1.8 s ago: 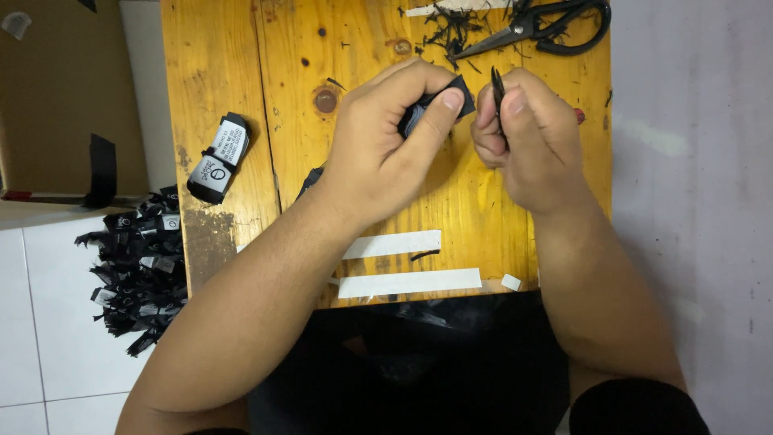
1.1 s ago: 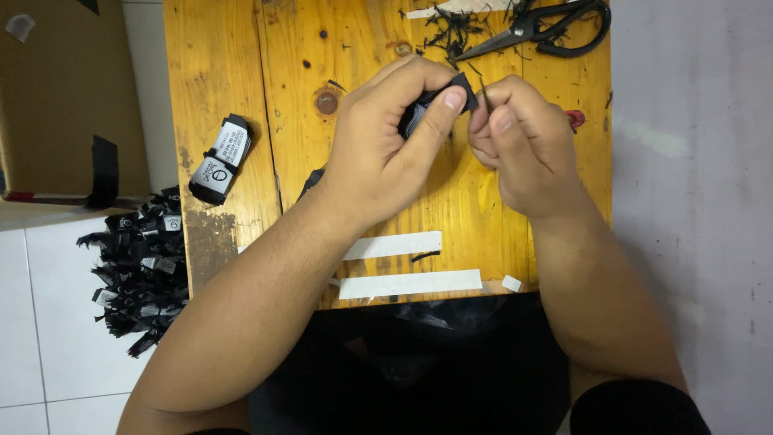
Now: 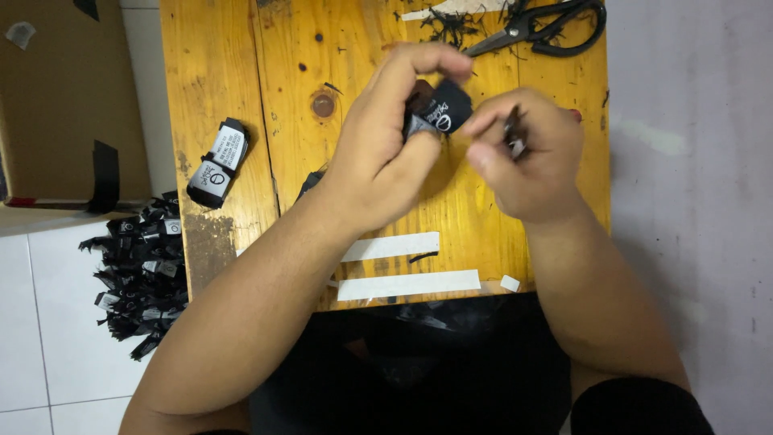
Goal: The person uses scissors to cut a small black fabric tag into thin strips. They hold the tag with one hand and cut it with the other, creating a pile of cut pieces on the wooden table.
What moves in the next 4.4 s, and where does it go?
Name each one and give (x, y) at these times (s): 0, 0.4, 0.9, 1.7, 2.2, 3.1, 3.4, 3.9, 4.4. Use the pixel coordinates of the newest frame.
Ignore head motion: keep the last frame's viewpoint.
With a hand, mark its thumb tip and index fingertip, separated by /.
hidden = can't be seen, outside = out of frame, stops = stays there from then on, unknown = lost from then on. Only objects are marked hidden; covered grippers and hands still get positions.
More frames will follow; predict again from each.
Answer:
bundle of black fabric tags: (437, 109) (446, 116) (444, 104) (423, 97) (420, 88) (453, 96) (455, 101) (427, 89) (412, 85)
large black scissors: (533, 27) (533, 27) (533, 27) (533, 27) (533, 27) (533, 27) (533, 27) (530, 40) (522, 75)
black and white thread snips: (515, 133) (520, 123) (516, 114) (514, 107) (477, 127) (464, 126) stops
left hand: (423, 130)/(462, 68) (429, 132)/(464, 63) (445, 112)/(452, 88) (433, 107)/(428, 65) (416, 103)/(408, 41) (453, 112)/(452, 71) (459, 113)/(471, 94) (445, 91)/(443, 76) (429, 80)/(436, 66)
right hand: (474, 141)/(473, 133) (460, 127)/(487, 100) (474, 106)/(484, 108) (526, 78)/(490, 83) (435, 110)/(444, 112) (488, 89)/(502, 94) (497, 100)/(502, 80) (530, 92)/(533, 35) (557, 91)/(533, 52)

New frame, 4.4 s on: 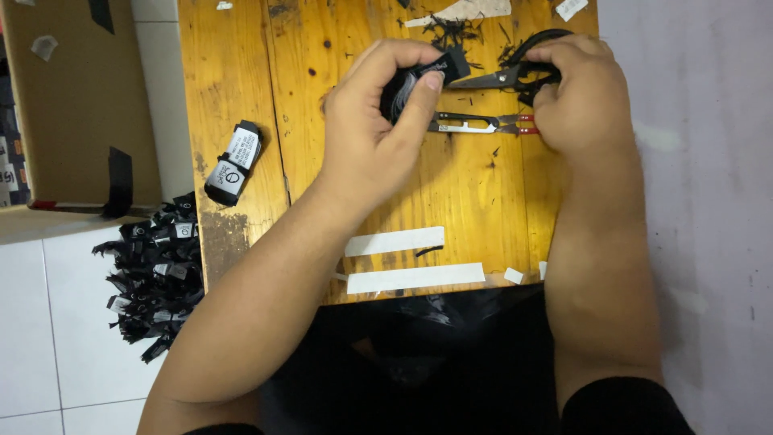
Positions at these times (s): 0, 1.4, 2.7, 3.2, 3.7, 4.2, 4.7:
bundle of black fabric tags: (418, 82) (374, 64) (363, 78) (361, 80) stops
large black scissors: (519, 76) (549, 63) (440, 128) (438, 128) stops
left hand: (433, 78)/(440, 64) (395, 50)/(399, 43) (382, 52)/(392, 49) (383, 51)/(389, 52) (381, 48)/(391, 51) stops
right hand: (553, 89)/(530, 54) (505, 99)/(507, 93) (446, 190)/(426, 157) (442, 185)/(429, 166) (438, 181)/(429, 165) (437, 181)/(432, 167) (426, 169)/(434, 168)

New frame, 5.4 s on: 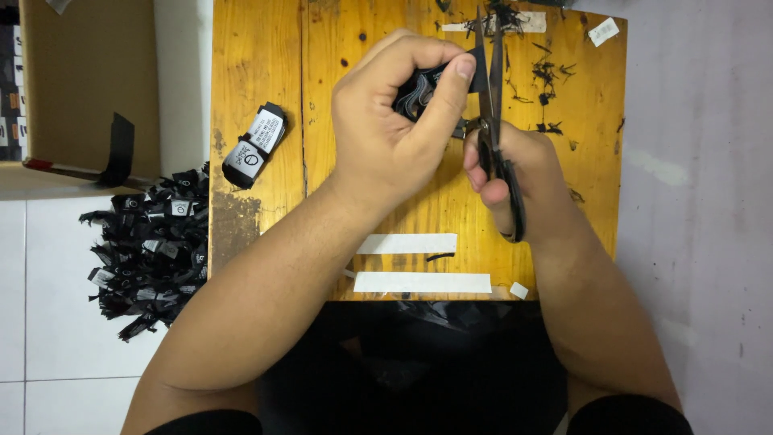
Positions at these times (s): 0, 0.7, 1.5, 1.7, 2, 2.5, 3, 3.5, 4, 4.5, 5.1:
bundle of black fabric tags: (430, 85) (429, 84) (452, 114) (470, 119) (478, 123) (488, 118) (495, 109) (490, 106) (492, 104) (492, 110) (490, 112)
large black scissors: (492, 134) (487, 134) (587, 97) (607, 111) (640, 119) (640, 132) (647, 123) (640, 110) (641, 115) (636, 121) (635, 129)
left hand: (466, 60)/(468, 73) (464, 58)/(466, 70) (494, 98)/(500, 117) (500, 126)/(514, 116) (476, 131)/(528, 117) (485, 122)/(502, 101) (503, 118)/(506, 81) (502, 115)/(508, 91) (501, 114)/(507, 82) (505, 114)/(511, 83) (508, 116)/(521, 91)
right hand: (493, 193)/(468, 172) (483, 187)/(472, 175) (536, 102)/(520, 117) (532, 121)/(531, 116) (519, 131)/(556, 116) (510, 131)/(556, 121) (524, 115)/(570, 105) (519, 112)/(565, 93) (531, 108)/(567, 98) (520, 111)/(560, 103) (520, 118)/(558, 112)

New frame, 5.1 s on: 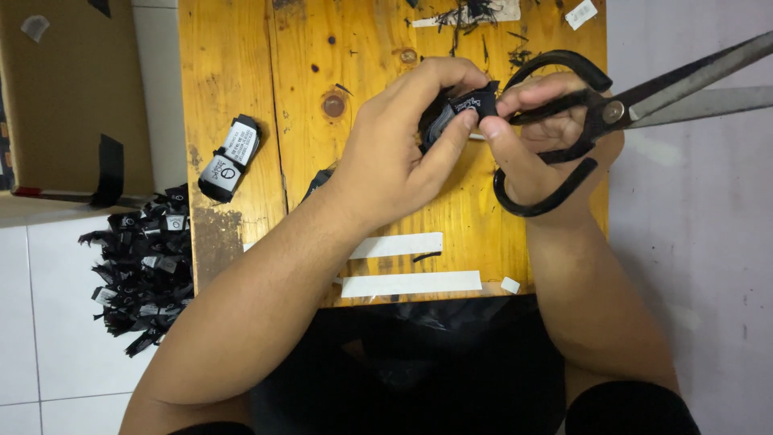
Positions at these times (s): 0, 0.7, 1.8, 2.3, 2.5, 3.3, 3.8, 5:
bundle of black fabric tags: (454, 110) (444, 123) (425, 88) (400, 78) (400, 81) (394, 94) (393, 93) (389, 87)
large black scissors: (604, 116) (591, 109) (577, 87) (497, 124) (492, 129) (475, 134) (471, 132) (478, 135)
left hand: (468, 113)/(479, 87) (467, 123)/(468, 114) (449, 88)/(458, 76) (426, 70)/(432, 64) (426, 72)/(433, 64) (427, 78)/(431, 80) (423, 76)/(428, 76) (420, 70)/(424, 67)
right hand: (489, 113)/(525, 104) (483, 115)/(510, 104) (567, 137)/(505, 99) (485, 178)/(468, 141) (495, 196)/(460, 142) (477, 195)/(455, 155) (470, 194)/(453, 165) (443, 162)/(453, 160)

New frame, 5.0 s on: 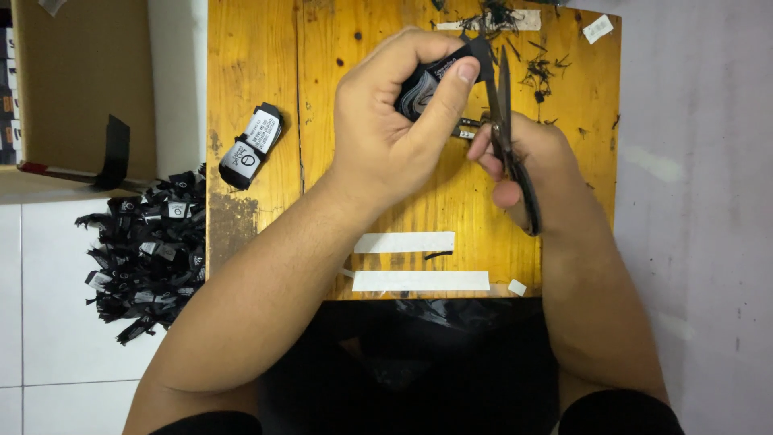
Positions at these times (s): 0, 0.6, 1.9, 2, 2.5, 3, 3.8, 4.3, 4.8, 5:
large black scissors: (502, 137) (501, 134) (499, 130) (499, 130) (525, 125) (503, 135) stops
right hand: (466, 160)/(475, 159) (503, 196)/(480, 165) (483, 188)/(479, 170) (483, 190)/(480, 169) (540, 187)/(488, 152) (477, 154)/(477, 165) (489, 191)/(480, 174) (504, 196)/(482, 176) (504, 196)/(483, 178) (485, 188)/(486, 180)

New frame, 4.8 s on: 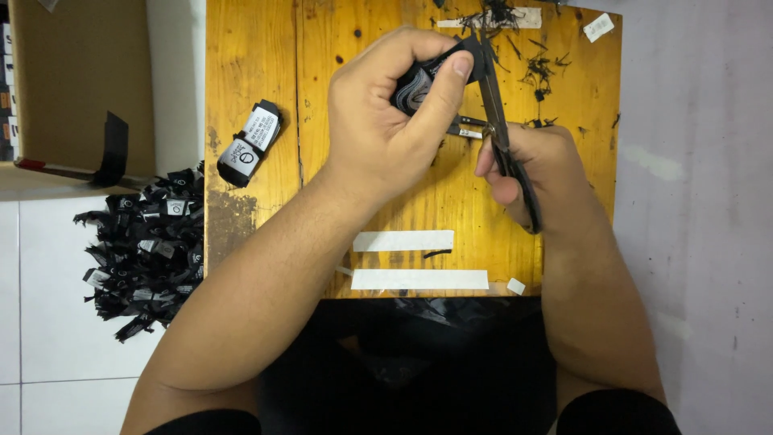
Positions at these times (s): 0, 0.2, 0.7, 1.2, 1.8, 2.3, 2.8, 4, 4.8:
bundle of black fabric tags: (429, 79) (431, 78) (429, 78) (423, 74) (423, 73) (420, 71) (427, 78) (432, 82) (458, 110)
large black scissors: (499, 133) (499, 131) (503, 135) (500, 134) (499, 132) (515, 134) (503, 133) (501, 133) (596, 99)
left hand: (463, 60)/(464, 64) (463, 60)/(464, 64) (461, 61)/(462, 65) (457, 55)/(462, 59) (457, 56)/(461, 62) (454, 53)/(454, 59) (465, 59)/(464, 70) (467, 64)/(465, 75) (498, 95)/(501, 114)
right hand: (504, 194)/(483, 176) (485, 186)/(486, 178) (484, 170)/(483, 171) (500, 195)/(485, 174) (507, 194)/(485, 181) (530, 198)/(491, 172) (504, 192)/(486, 172) (484, 184)/(489, 179) (532, 110)/(528, 120)

